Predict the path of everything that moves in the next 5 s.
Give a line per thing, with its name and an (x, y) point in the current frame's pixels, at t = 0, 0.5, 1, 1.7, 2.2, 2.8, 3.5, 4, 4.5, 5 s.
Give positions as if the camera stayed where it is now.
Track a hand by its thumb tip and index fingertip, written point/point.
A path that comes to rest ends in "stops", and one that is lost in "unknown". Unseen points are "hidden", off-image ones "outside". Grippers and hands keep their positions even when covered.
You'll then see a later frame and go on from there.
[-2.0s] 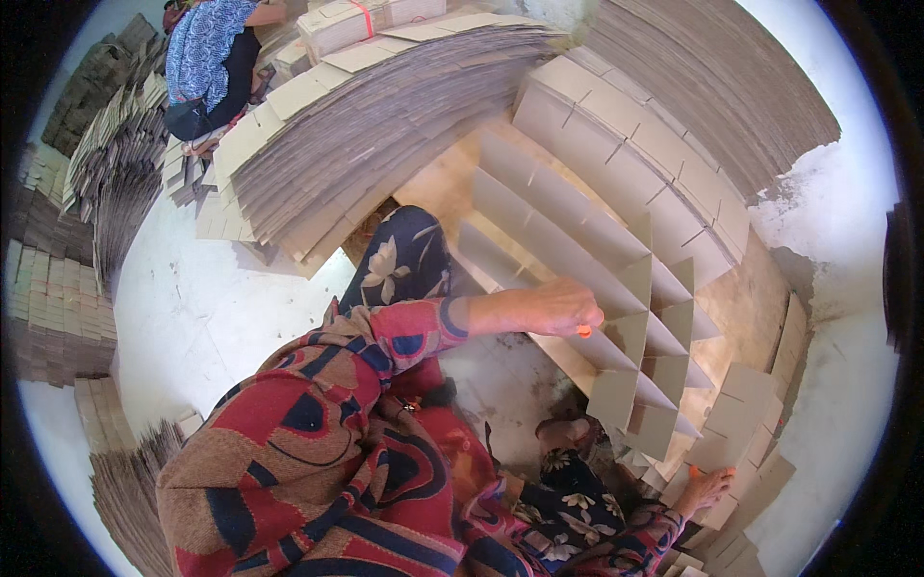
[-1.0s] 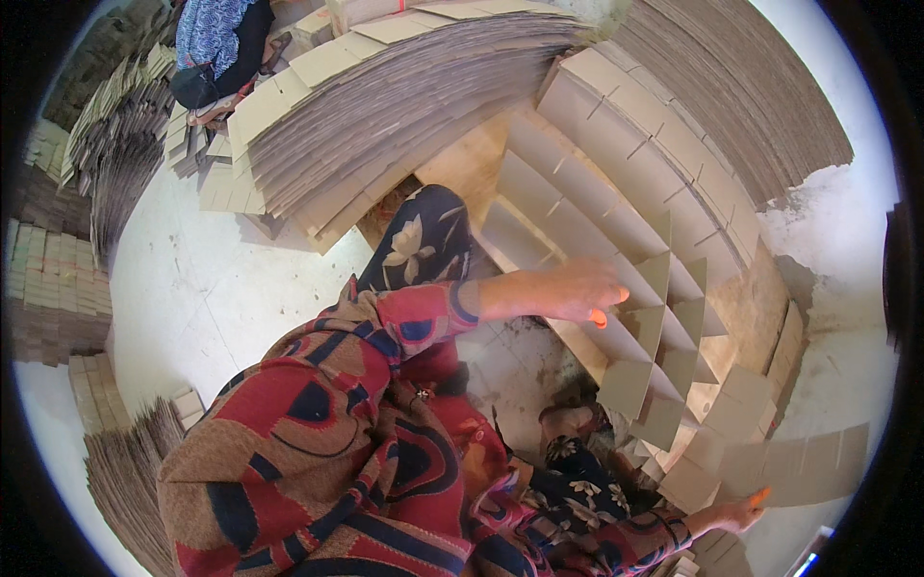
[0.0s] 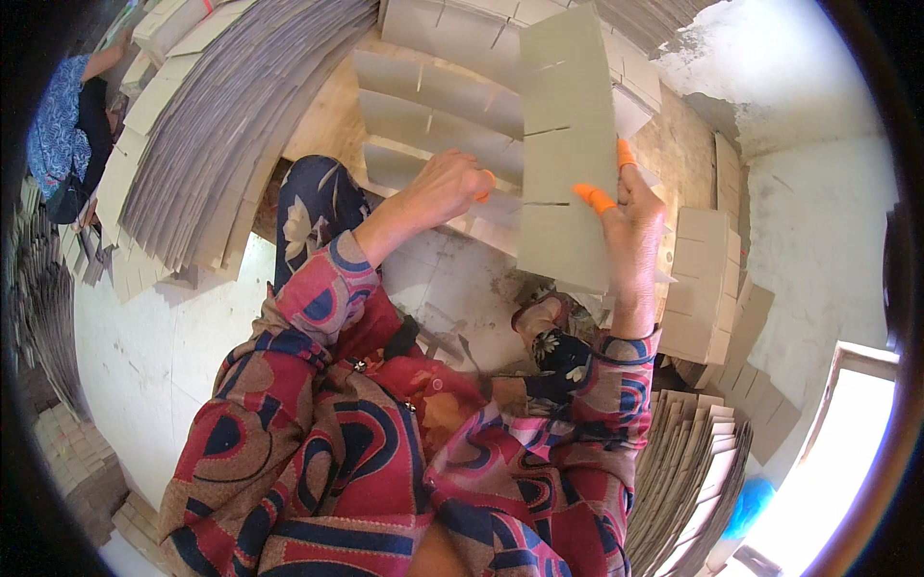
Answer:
cardboard partition grid: (491, 144) (480, 133) (515, 143) (517, 161) (516, 167) (484, 154) (433, 127) (523, 149) (524, 147) (512, 148)
short slotted cardboard strip: (567, 151) (542, 144) (514, 164) (508, 171) stops
short slotted cardboard strip: hidden hidden hidden (701, 279) (697, 271) (620, 126) (473, 111) (453, 105) (452, 112) (448, 128)
left hand: (472, 191)/(478, 192) (478, 189)/(481, 190) (485, 194)/(480, 195) (488, 198)/(478, 196) (482, 198)/(473, 195) (440, 180)/(443, 150) (416, 174)/(417, 168) (426, 171)/(428, 172) (439, 167)/(437, 167) (432, 170)/(432, 169)
right hand: (587, 188)/(620, 139) (560, 179)/(582, 128) (523, 187)/(529, 159) (690, 325)/(718, 318) (706, 316)/(721, 319) (678, 221)/(684, 192) (507, 160)/(533, 103) (493, 153)/(501, 90) (478, 166)/(486, 104) (471, 189)/(479, 127)

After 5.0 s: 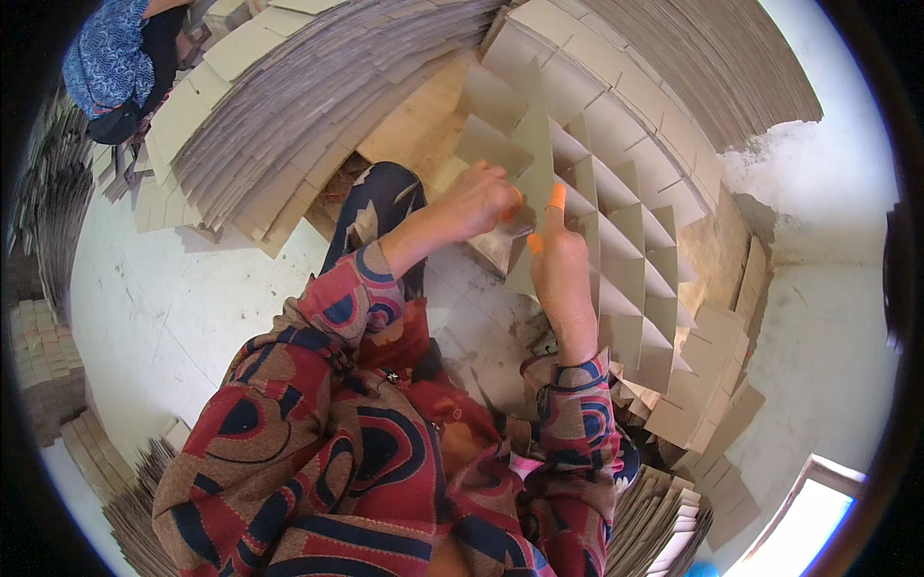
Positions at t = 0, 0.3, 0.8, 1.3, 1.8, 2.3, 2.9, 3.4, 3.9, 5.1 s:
cardboard partition grid: (585, 216) (579, 208) (572, 215) (555, 223) (575, 56) outside outside outside outside hidden
short slotted cardboard strip: hidden hidden hidden hidden hidden (709, 376) (709, 376) (704, 371) (703, 370) (749, 260)
left hand: (505, 213)/(507, 214) (509, 219)/(511, 214) (538, 213)/(576, 164) (555, 207)/(558, 197) (430, 110)/(462, 67) outside (388, 37)/(387, 20) (524, 231)/(526, 220) (511, 227)/(510, 217) (646, 143)/(653, 131)
right hand: (538, 244)/(564, 190) (527, 243)/(547, 197) (643, 246)/(660, 236) (595, 294)/(609, 278) (703, 309)/(727, 298) (695, 349)/(706, 345) (707, 412)/(714, 410) (685, 404)/(700, 408) (685, 402)/(702, 408) (709, 291)/(710, 290)

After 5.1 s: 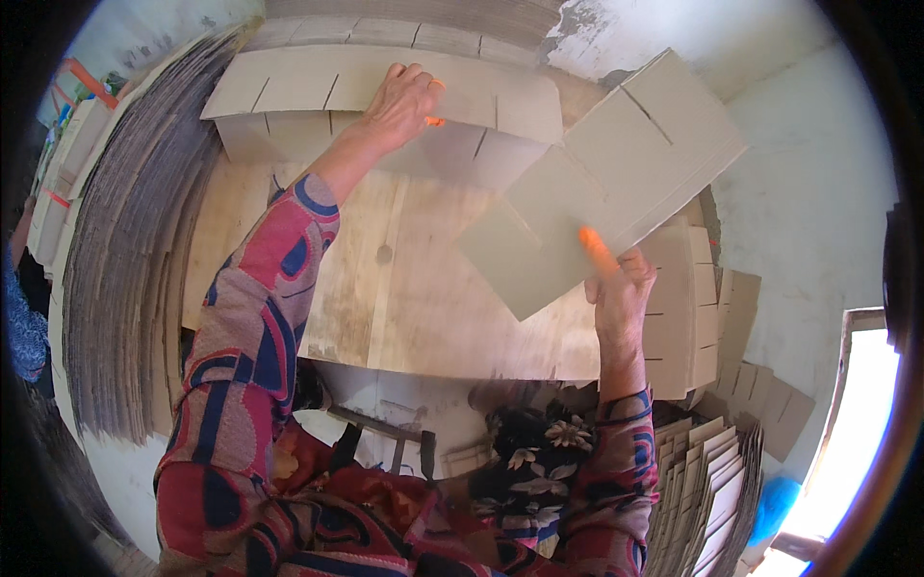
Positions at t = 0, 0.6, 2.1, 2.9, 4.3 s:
short slotted cardboard strip: (606, 185) (620, 201) (604, 168) (597, 164) (608, 182)
long slotted cardboard strip: (378, 84) (384, 90) (419, 259) (414, 261) (430, 292)
long slotted cardboard strip: hidden hidden (377, 86) (372, 131) (388, 189)
left hand: (429, 112)/(428, 93) (441, 120)/(442, 108) (443, 131)/(445, 106) (442, 148)/(469, 121) (474, 239)/(485, 218)
right hand: (593, 240)/(593, 238) (597, 257)/(589, 242) (546, 257)/(543, 253) (536, 251)/(534, 247) (588, 243)/(583, 238)

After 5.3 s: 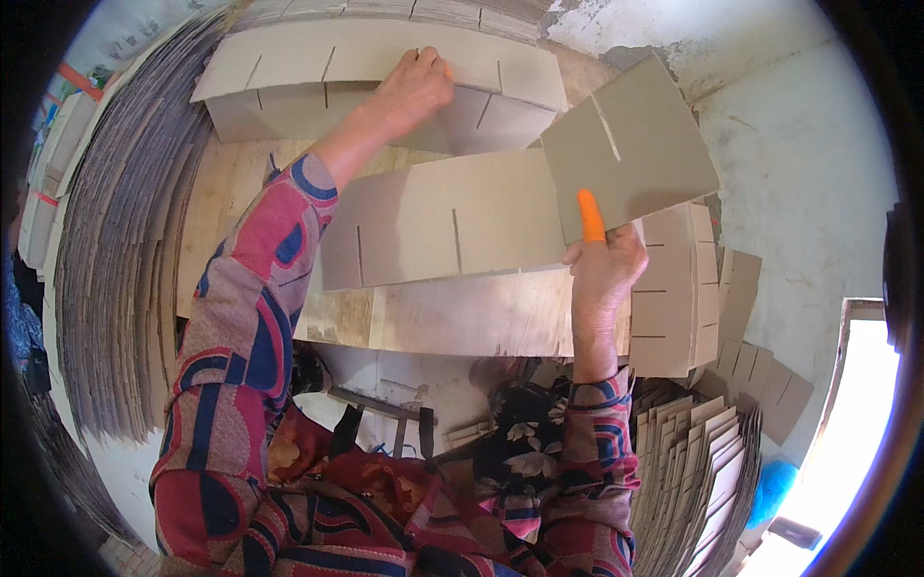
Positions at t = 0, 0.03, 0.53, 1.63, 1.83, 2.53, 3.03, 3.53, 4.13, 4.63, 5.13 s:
short slotted cardboard strip: (621, 159) (621, 159) (618, 156) (607, 175) (614, 205) (567, 303) stops
long slotted cardboard strip: hidden hidden hidden (474, 357) (487, 357) (460, 322) (460, 322) (460, 322) (460, 322) (447, 336) (439, 337)
long slotted cardboard strip: (440, 219) (440, 220) (440, 221) (461, 306) (496, 302) (496, 320) stops
long slotted cardboard strip: (378, 58) (377, 58) (382, 55) (393, 144) (414, 173) (409, 195) (412, 193) (396, 185) stops
short slotted cardboard strip: (661, 291) (661, 291) (661, 291) (661, 291) (661, 291) (661, 291) (661, 291) (667, 297) (683, 295) (707, 332) (558, 320)
left hand: (428, 91)/(433, 83) (427, 89)/(432, 81) (447, 79)/(457, 67) (508, 167)/(541, 143) (528, 213)/(566, 195) (486, 294)/(486, 203) (461, 312)/(473, 248) (434, 321)/(437, 280) (432, 329)/(434, 291) (415, 329)/(419, 309) (426, 336)/(431, 322)
right hand: (597, 234)/(589, 210) (597, 235)/(589, 209) (581, 235)/(585, 227) (611, 232)/(616, 242) (616, 244)/(614, 248) (643, 263)/(661, 248) (665, 321)/(693, 310) (682, 319)/(696, 316) (699, 321)/(700, 327) (707, 337)/(733, 316) (587, 354)/(617, 306)

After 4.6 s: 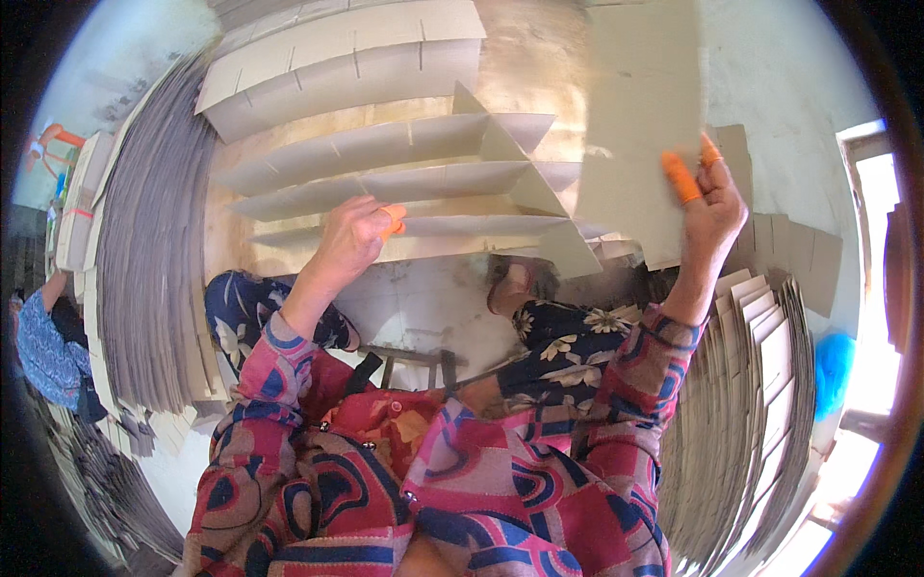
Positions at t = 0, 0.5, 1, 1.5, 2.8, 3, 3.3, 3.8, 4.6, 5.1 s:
long slotted cardboard strip: (426, 234) (419, 235) (420, 234) (420, 234) (436, 233) (433, 233) (407, 238) (384, 238) (394, 236) (401, 233)
short slotted cardboard strip: (640, 130) (467, 151) (469, 156) (450, 169) (428, 160) stops
short slotted cardboard strip: hidden (638, 173) (638, 173) (638, 173) (656, 163) (726, 136) (571, 107) (369, 157) (364, 171) (367, 187)
left hand: (396, 233)/(394, 213) (407, 236)/(406, 220) (407, 233)/(408, 220) (408, 233)/(410, 220) (409, 242)/(402, 215) (402, 240)/(393, 213) (374, 244)/(367, 216) (368, 242)/(368, 231) (373, 235)/(374, 226) (375, 234)/(376, 219)
right hand: (667, 160)/(689, 136) (534, 191)/(543, 138) (533, 191)/(539, 142) (503, 193)/(497, 166) (686, 198)/(701, 200) (726, 189)/(734, 194) (623, 138)/(644, 100) (434, 194)/(433, 129) (418, 199)/(400, 164) (442, 169)/(441, 154)

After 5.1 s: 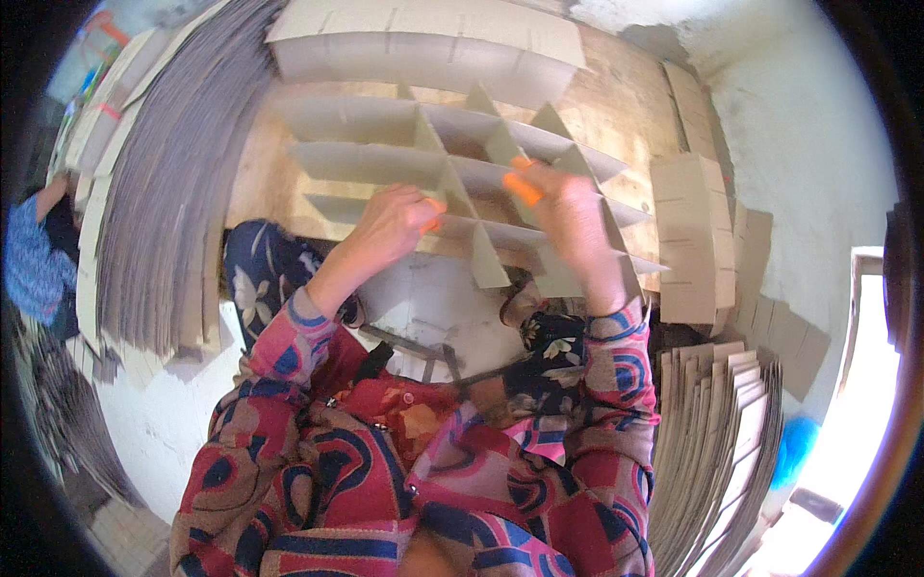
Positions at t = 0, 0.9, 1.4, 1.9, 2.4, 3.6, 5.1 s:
short slotted cardboard strip: (592, 188) (592, 188) (592, 188) (592, 188) (592, 188) (592, 188) (627, 282)
long slotted cardboard strip: (459, 229) (492, 233) (490, 234) (486, 235) (394, 220) (445, 221) (480, 217)
long slotted cardboard strip: (465, 173) (465, 173) (465, 173) (465, 173) (465, 173) (465, 173) (473, 207)
long slotted cardboard strip: (445, 127) (445, 127) (445, 127) (445, 127) (445, 127) (445, 127) (475, 199)
short slotted cardboard strip: (513, 159) (513, 159) (513, 159) (513, 159) (513, 159) (513, 159) (579, 261)
short slotted cardboard strip: (450, 180) (450, 180) (450, 180) (450, 180) (450, 180) (450, 180) (501, 233)
short slotted cardboard strip: (684, 238) (684, 223) (701, 220) (719, 158) (415, 136) (359, 167) (426, 201)
left hand: (433, 224)/(438, 209) (426, 234)/(428, 207) (425, 231)/(427, 206) (407, 225)/(406, 193) (364, 214)/(360, 189) (368, 208)/(369, 184) (395, 191)/(408, 172)
right hand: (523, 183)/(524, 167) (695, 258)/(710, 266) (724, 250)/(725, 261) (734, 199)/(753, 191) (465, 177)/(484, 106) (387, 172)/(398, 162) (686, 261)/(710, 252)

